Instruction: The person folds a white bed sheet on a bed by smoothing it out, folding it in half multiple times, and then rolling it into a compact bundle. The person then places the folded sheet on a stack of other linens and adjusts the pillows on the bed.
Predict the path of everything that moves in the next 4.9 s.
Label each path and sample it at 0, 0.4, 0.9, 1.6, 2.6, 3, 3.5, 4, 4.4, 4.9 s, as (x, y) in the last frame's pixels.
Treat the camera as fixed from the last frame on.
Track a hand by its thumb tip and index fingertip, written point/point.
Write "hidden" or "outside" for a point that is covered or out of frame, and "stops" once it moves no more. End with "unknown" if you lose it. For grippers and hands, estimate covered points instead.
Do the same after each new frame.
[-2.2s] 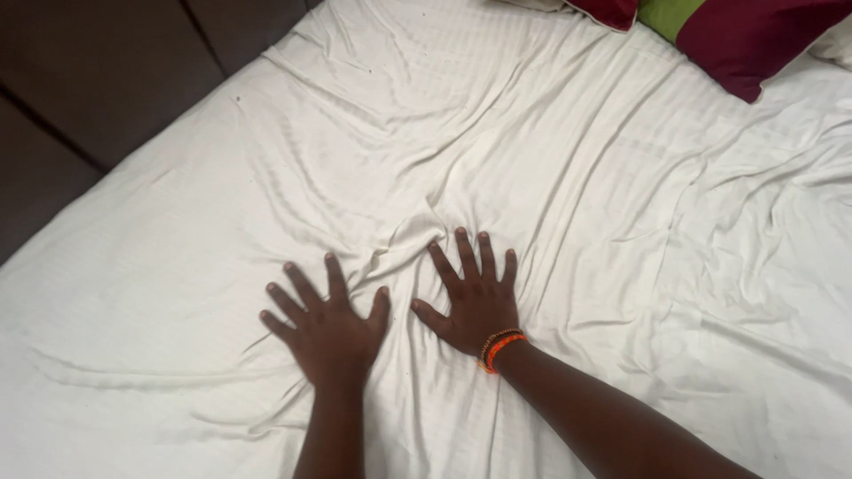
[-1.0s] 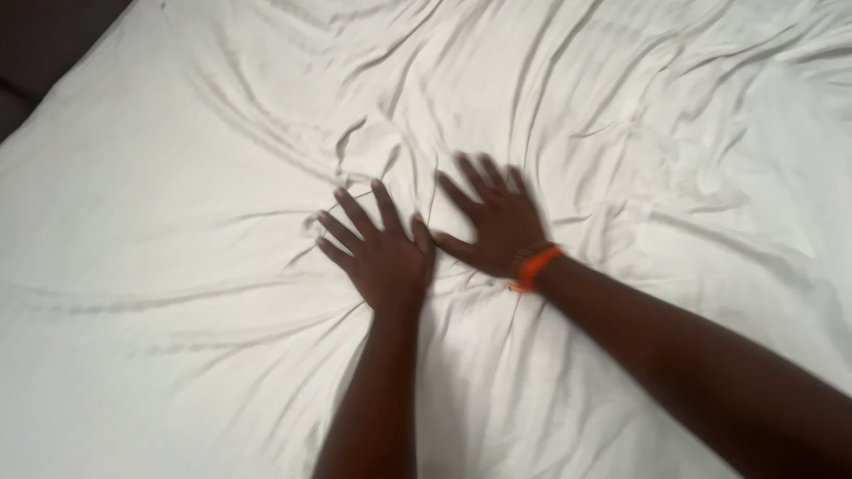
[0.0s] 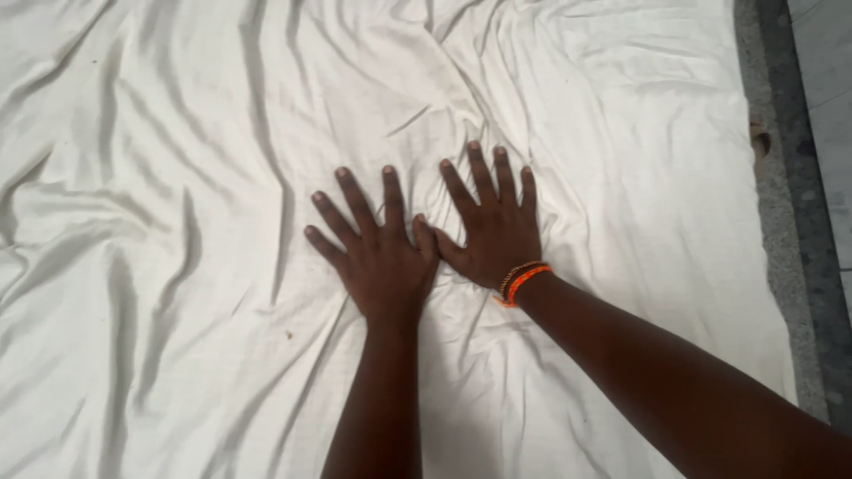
white bed sheet: (346, 239) (364, 262) (353, 288) (373, 278) (392, 271) (340, 334) (232, 154) (268, 35) (307, 39) (276, 17)
left hand: (419, 219)/(387, 166) (422, 239)/(401, 187) (413, 260)/(393, 208) (437, 243)/(390, 201) (460, 252)/(427, 203) (455, 280)/(427, 231) (339, 99)/(274, 70) outside outside outside
right hand: (434, 228)/(447, 159) (436, 253)/(464, 191) (430, 275)/(458, 213) (437, 254)/(452, 192) (462, 269)/(480, 218) (460, 310)/(481, 249) (365, 118)/(337, 42) outside outside outside

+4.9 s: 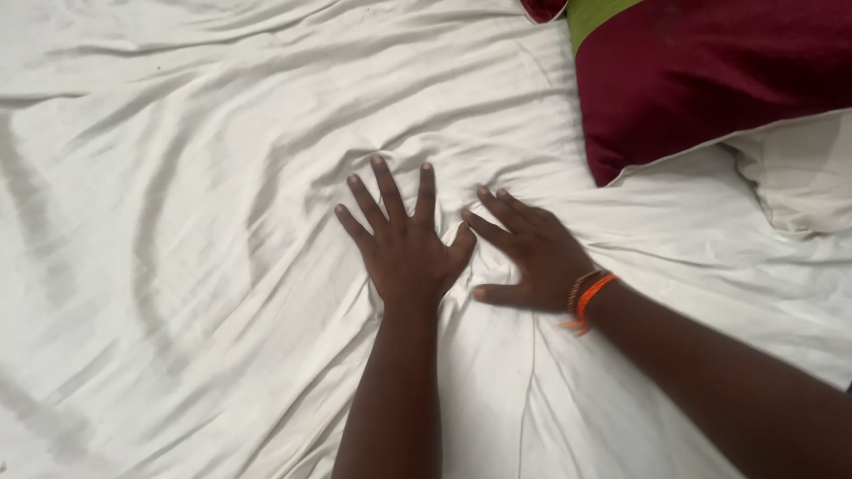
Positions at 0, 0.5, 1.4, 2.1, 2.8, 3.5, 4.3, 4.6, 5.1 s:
white bed sheet: (293, 226) (266, 211) (299, 189) (298, 198) (282, 182) (281, 201) (315, 194) (315, 163) (354, 63)
embossed green and maroon cushion: (706, 73) (706, 73) (706, 73) (706, 73) (706, 73) (706, 73) (706, 73) (706, 73) (708, 100)
left hand: (464, 222)/(425, 166) (454, 186)/(409, 136) (449, 165)/(402, 125) (453, 165)/(401, 128) (456, 168)/(405, 134) (454, 170)/(406, 137) (456, 180)/(406, 144) (455, 175)/(407, 137) (465, 178)/(417, 141)
right hand: (476, 297)/(471, 208) (444, 258)/(462, 180) (463, 224)/(448, 147) (463, 222)/(455, 145) (467, 231)/(459, 158) (467, 232)/(457, 162) (467, 231)/(459, 159) (510, 172)/(497, 113) (695, 11)/outside

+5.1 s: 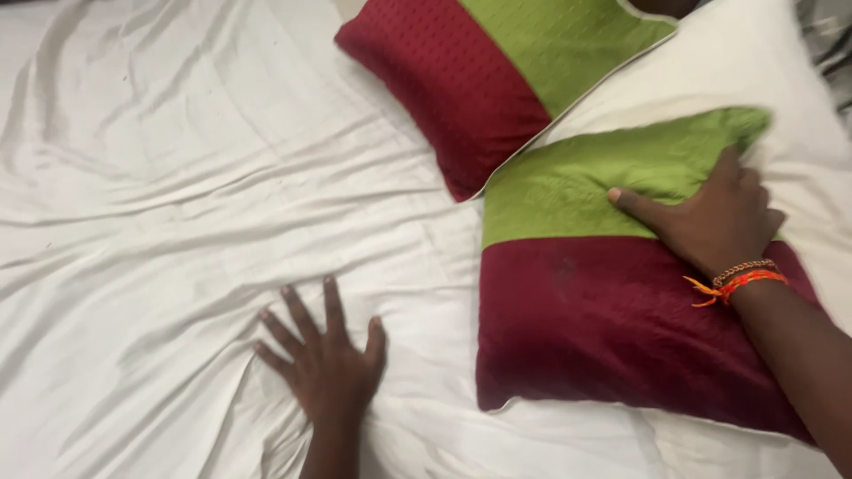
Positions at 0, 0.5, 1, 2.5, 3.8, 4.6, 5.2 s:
embossed green and maroon cushion: (632, 273) (645, 257) (644, 241) (510, 234) (406, 282) (846, 135) (696, 143)
white pillow: (739, 87) (739, 87) (739, 87) (546, 227) (499, 219) outside (782, 214)
left hand: (375, 319)/(327, 278) (396, 306)/(350, 266) (442, 285)/(434, 242) (497, 190)/(440, 143) (307, 189)/(222, 245) (597, 90)/(511, 135) (545, 144)/(477, 167)
right hand: (616, 197)/(727, 149) (651, 187)/(753, 135) (628, 153)/(697, 110) (545, 183)/(555, 183) (503, 225)/(534, 207) (772, 75)/(742, 94) (641, 126)/(733, 47)

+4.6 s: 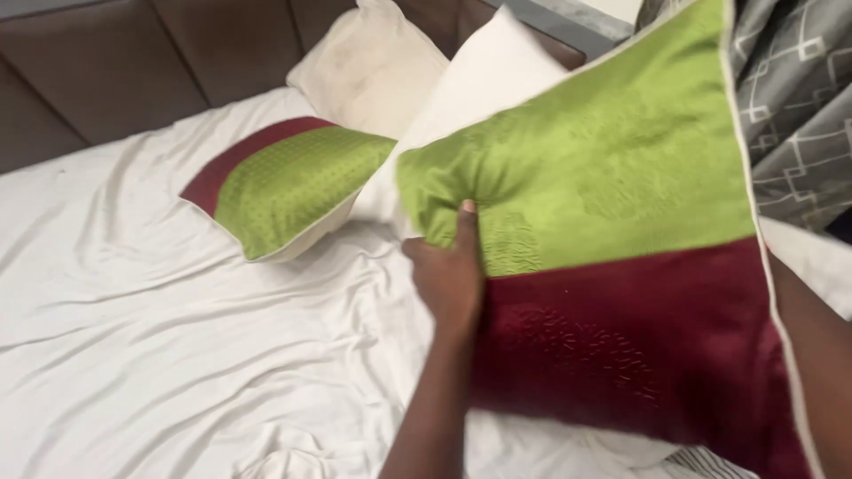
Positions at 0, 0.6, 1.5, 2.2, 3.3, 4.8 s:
white bed sheet: (200, 333) (200, 333) (200, 333) (200, 333) (200, 333) (279, 204)
embossed green and maroon cushion: (612, 253) (539, 264) (572, 261) (546, 296) (552, 282) (522, 281)
dotted green and red cushion: (286, 184) (286, 184) (278, 218) (581, 102) (564, 76) (569, 64)
white pillow: (486, 87) (730, 296) stops
left hand: (475, 209)/(430, 242) (467, 244)/(422, 264) (295, 237)/(311, 241) (529, 188)/(523, 186) (469, 197)/(477, 207) (392, 141)/(400, 140)
right hand: (674, 168)/(658, 183) (543, 226)/(604, 159) (547, 248)/(570, 193) (530, 262)/(549, 221) (545, 230)/(563, 180) (540, 239)/(555, 198)

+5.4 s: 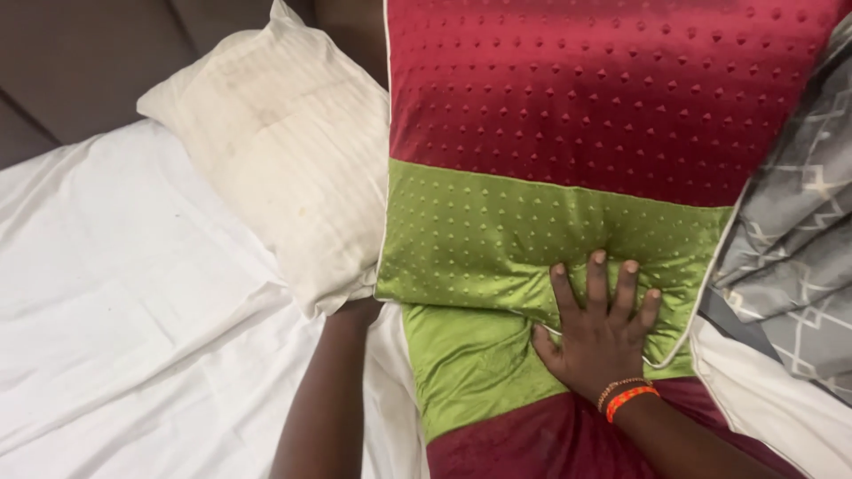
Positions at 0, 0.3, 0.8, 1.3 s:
white bed sheet: (153, 319) (111, 284) (141, 316) (141, 316)
embossed green and maroon cushion: (546, 406) (551, 389) (566, 372) (577, 455)
dotted green and red cushion: (579, 166) (587, 152) (573, 139) (576, 162)
left hand: (362, 270)/(358, 257) (283, 368)/(249, 373) (346, 375)/(328, 358) outside/(474, 475)
right hand: (539, 322)/(562, 266) (546, 313)/(568, 256) (554, 294)/(571, 238) (557, 331)/(557, 279)

